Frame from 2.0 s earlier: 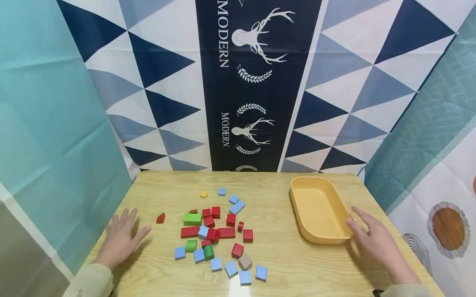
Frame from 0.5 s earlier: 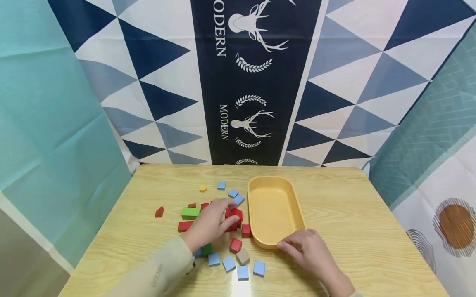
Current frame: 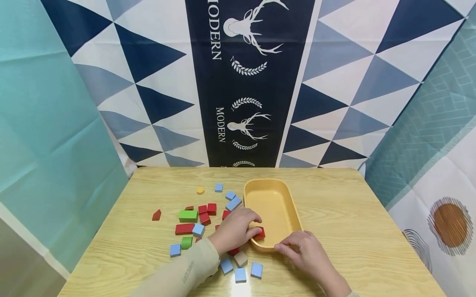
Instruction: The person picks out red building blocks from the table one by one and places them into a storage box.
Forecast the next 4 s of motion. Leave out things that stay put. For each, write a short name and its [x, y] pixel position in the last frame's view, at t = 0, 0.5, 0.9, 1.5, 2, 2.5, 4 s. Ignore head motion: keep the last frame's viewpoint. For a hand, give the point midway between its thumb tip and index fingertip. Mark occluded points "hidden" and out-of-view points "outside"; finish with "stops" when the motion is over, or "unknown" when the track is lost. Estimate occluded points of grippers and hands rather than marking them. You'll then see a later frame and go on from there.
red cube block: [234, 251] [234, 251] [234, 246] [232, 244] [232, 245] [232, 247] [237, 235]
left hand: [269, 226] [252, 244] [251, 246] [249, 244] [249, 248] [250, 248] [249, 233]

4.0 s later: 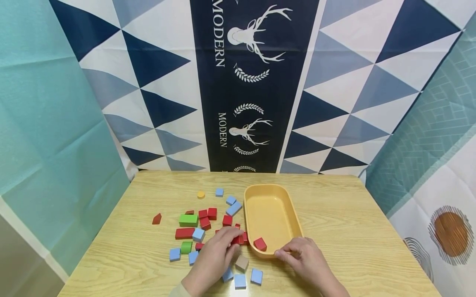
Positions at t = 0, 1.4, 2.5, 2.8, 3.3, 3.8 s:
red cube block: [237, 239] [280, 227] stops
long red block: [222, 232] [222, 232] [227, 233] [226, 227] [250, 228] [255, 227]
left hand: [249, 238] [264, 234] [235, 235] [234, 227] [257, 228] [262, 229]

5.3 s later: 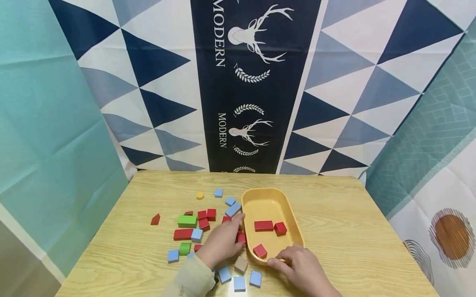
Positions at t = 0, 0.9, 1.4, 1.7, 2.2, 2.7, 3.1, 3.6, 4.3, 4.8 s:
red cube block: [242, 238] [243, 226] [258, 234] [257, 237] stops
red cube block: [226, 219] [226, 219] [226, 219] [226, 219] [227, 221] [228, 223] [230, 229] [235, 206] [256, 204] [255, 206]
left hand: [251, 229] [254, 225] [268, 234] [269, 233] [256, 222] [235, 225] [235, 227] [245, 207] [265, 203] [266, 203]

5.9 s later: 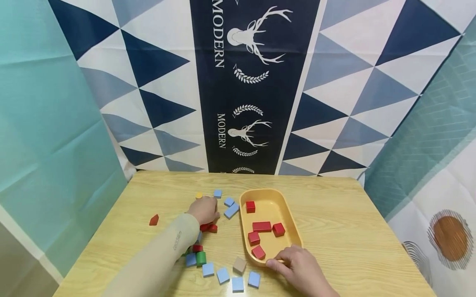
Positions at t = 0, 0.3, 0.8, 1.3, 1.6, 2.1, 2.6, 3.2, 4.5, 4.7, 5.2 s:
red cube block: [216, 208] [220, 205] [226, 199] [254, 209] [255, 213] [252, 211] [249, 214] stops
red cube block: [200, 215] [200, 215] [200, 215] [200, 215] [200, 215] [200, 215] [200, 215] hidden [250, 217] [251, 217] [252, 220]
left hand: [225, 214] [224, 220] [235, 202] [265, 209] [265, 210] [264, 209] [260, 203] [213, 216] [259, 216] stops

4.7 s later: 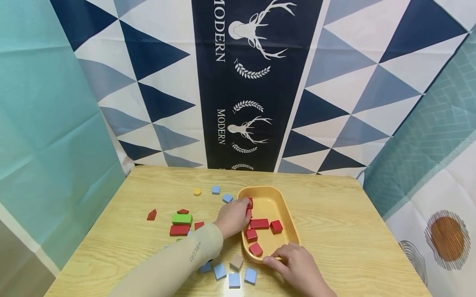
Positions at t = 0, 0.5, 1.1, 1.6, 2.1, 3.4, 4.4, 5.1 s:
red cube block: [199, 225] [199, 225] [199, 225] [199, 225] [199, 225] [239, 210] [274, 243] [273, 245]
left hand: [258, 212] [258, 212] [258, 213] [259, 220] [259, 214] [249, 211] [284, 242] [249, 231]

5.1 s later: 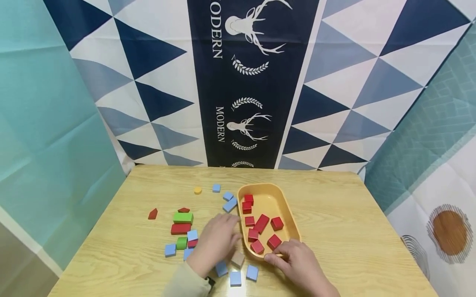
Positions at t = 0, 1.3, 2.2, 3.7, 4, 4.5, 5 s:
long red block: [181, 229] [181, 229] [181, 229] [181, 229] [185, 228] [186, 228] [211, 217]
left hand: [250, 229] [274, 235] [272, 240] [236, 239] [194, 230] [190, 228] [218, 220]

